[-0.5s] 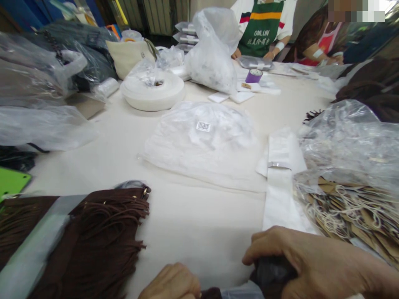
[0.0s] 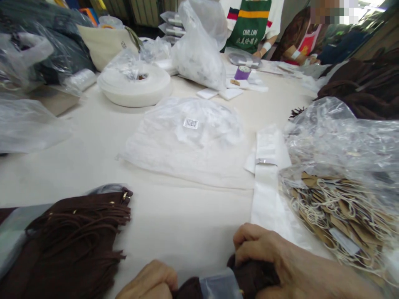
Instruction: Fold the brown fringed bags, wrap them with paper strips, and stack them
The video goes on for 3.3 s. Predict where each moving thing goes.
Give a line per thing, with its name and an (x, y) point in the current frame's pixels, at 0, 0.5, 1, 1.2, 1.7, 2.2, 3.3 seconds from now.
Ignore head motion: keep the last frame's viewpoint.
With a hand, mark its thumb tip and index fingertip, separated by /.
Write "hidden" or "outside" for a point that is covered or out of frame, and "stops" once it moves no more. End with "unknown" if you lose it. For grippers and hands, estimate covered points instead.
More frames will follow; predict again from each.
brown fringed bag with paper strip: (221, 287) outside outside outside outside hidden hidden
right hand: outside/(240, 280) outside/(237, 275) (243, 286)/(238, 271) (247, 291)/(241, 285) (241, 273)/(235, 270) unknown

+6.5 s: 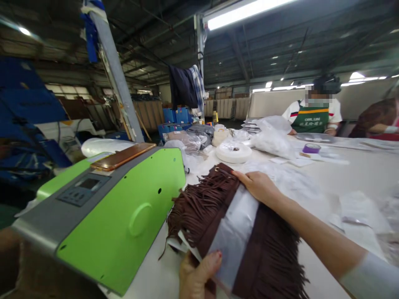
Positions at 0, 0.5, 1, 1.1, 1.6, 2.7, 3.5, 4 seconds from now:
brown fringed bag with paper strip: (234, 234) (197, 223) (201, 218) (201, 218) (202, 216) (201, 207) (201, 221) (202, 221)
right hand: (232, 172)/(240, 188) (195, 183)/(204, 193) (197, 178)/(204, 184) (198, 180)/(202, 185) (207, 194)/(203, 190) (209, 225)/(209, 221) (230, 202)/(227, 199) (228, 192)/(227, 193)

